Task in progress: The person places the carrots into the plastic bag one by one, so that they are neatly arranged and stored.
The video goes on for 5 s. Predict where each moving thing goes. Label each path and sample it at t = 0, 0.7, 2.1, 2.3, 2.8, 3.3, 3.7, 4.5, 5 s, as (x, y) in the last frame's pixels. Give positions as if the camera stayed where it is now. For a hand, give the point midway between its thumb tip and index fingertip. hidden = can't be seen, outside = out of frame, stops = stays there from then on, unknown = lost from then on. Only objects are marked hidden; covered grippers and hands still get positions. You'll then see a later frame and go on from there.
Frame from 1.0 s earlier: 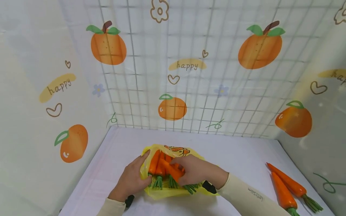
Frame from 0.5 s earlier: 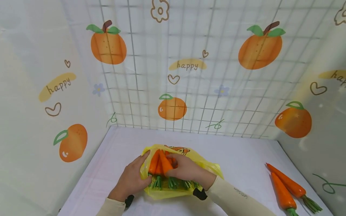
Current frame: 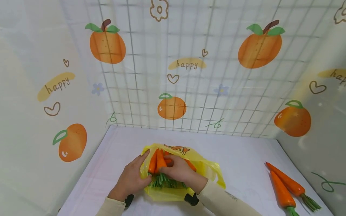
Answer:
right hand: (171, 161) (172, 160) (199, 169) (210, 169) (234, 174) (255, 167) (264, 170) (284, 182) (287, 189)

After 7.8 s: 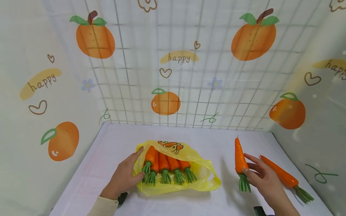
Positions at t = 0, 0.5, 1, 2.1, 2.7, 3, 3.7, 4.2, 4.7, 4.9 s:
orange carrot with green top: (240, 159) (223, 159) (185, 167) (168, 158) (165, 154) (164, 153) (167, 154) stops
right hand: (250, 157) (233, 158) (197, 164) (179, 159) (177, 156) (175, 153) (179, 149) (191, 148) (208, 157) (217, 160)

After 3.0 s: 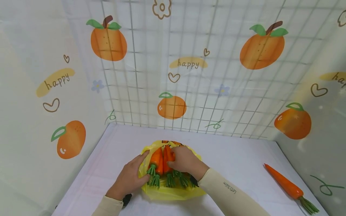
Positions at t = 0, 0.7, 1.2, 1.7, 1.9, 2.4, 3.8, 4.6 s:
right hand: (180, 157) (184, 153) (197, 153) (214, 162) (223, 166) (243, 176) (285, 172) (291, 184)

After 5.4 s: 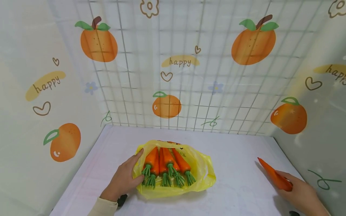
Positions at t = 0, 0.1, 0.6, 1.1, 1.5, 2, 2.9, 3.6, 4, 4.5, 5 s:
orange carrot with green top: (277, 177) (275, 175) (259, 170) (242, 164) (240, 163) (226, 159) (188, 164) (180, 160) (178, 159) stops
right hand: (284, 180) (281, 178) (266, 170) (254, 163) (250, 161) (239, 159) (202, 165) (192, 159) (189, 159) (188, 158) (192, 156)

